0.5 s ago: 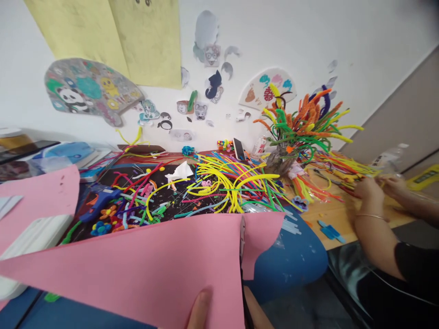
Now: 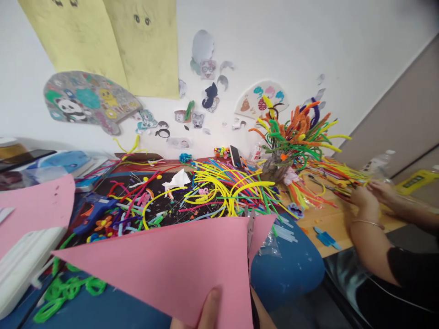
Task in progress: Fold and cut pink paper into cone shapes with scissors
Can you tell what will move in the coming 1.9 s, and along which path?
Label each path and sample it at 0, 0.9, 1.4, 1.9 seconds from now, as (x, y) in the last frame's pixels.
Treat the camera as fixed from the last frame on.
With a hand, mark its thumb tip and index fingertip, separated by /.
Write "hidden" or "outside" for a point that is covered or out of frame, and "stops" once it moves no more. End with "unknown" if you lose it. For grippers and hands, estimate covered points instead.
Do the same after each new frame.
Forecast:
large pink paper sheet: hidden (202, 230) (214, 231) (237, 262)
black-handled scissors: hidden (245, 202) (238, 205) (227, 208)

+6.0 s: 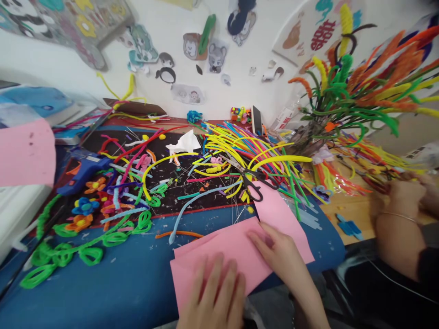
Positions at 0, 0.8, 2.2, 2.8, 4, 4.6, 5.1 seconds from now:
large pink paper sheet: (221, 263) (223, 257) (226, 258) (227, 254) (227, 257) (195, 283) (233, 297)
left hand: (227, 301)/(243, 278) (240, 302)/(238, 259) (228, 293)/(229, 254) (228, 285)/(231, 255) (184, 294)/(172, 282) outside outside/(217, 325)
right hand: (250, 231)/(251, 235) (259, 231)/(260, 215) (242, 294)/(229, 276) (240, 298)/(228, 291) (288, 278)/(280, 265) (264, 287)/(284, 260) outside

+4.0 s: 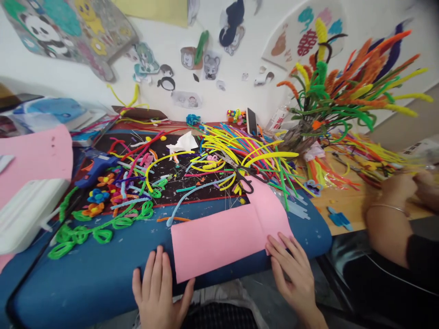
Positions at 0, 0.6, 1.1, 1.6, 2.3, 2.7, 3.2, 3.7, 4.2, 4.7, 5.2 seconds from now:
large pink paper sheet: (219, 240) (191, 262) (222, 270) (228, 265) (231, 265) (227, 238) (222, 239) (222, 240) (242, 212) (241, 256) (239, 258)
left hand: (182, 272)/(170, 256) (172, 307)/(185, 307) (179, 296)/(205, 286) (175, 270)/(193, 271) (184, 272)/(201, 268) (186, 257)/(192, 244) (228, 263)/(230, 242) (213, 262)/(223, 248) (195, 234)/(157, 192) (222, 243)/(219, 261) (226, 252)/(231, 254)
right hand: (275, 260)/(267, 248) (250, 263)/(264, 236) (260, 308)/(250, 312) (278, 280)/(263, 277) (298, 279)/(277, 271) (271, 235)/(273, 259) (259, 233)/(272, 205) (236, 261)/(231, 233) (268, 237)/(261, 237) (245, 248)/(242, 230) (238, 241)/(239, 233)

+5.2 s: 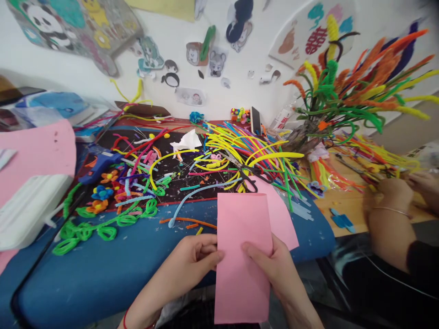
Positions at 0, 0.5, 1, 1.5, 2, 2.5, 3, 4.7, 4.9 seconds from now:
large pink paper sheet: (243, 258) (242, 259) (238, 263) (237, 272) (236, 275) (236, 294) (231, 288) (217, 246) (229, 282)
left hand: (233, 253)/(237, 255) (234, 255)/(227, 259) (222, 235)/(222, 237) (222, 235)/(218, 256) (214, 235)/(208, 255) (229, 257)/(232, 238) (212, 235)/(207, 248) unknown
right hand: (243, 242)/(243, 233) (243, 244)/(243, 234) (243, 250)/(240, 244) (243, 238)/(239, 230) (242, 232)/(240, 242) (222, 253)/(240, 267) (235, 251)/(243, 270) (270, 213)/(252, 211) (271, 237)/(259, 226)

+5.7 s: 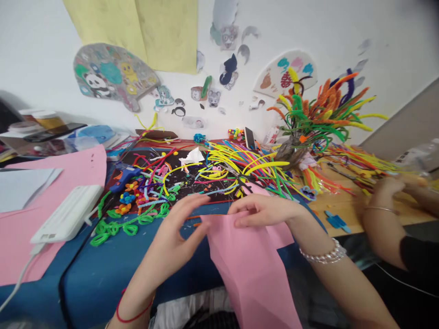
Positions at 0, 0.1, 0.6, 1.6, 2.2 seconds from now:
large pink paper sheet: (250, 270) (251, 270) (229, 265) (229, 272) (229, 235)
left hand: (207, 221)/(207, 200) (218, 225)/(223, 215) (222, 218)/(219, 224) (214, 218)/(215, 227) (205, 231)/(197, 246)
right hand: (237, 226)/(230, 226) (235, 228)/(227, 231) (226, 218)/(225, 227) (219, 222)/(221, 227) (230, 207)/(232, 210)

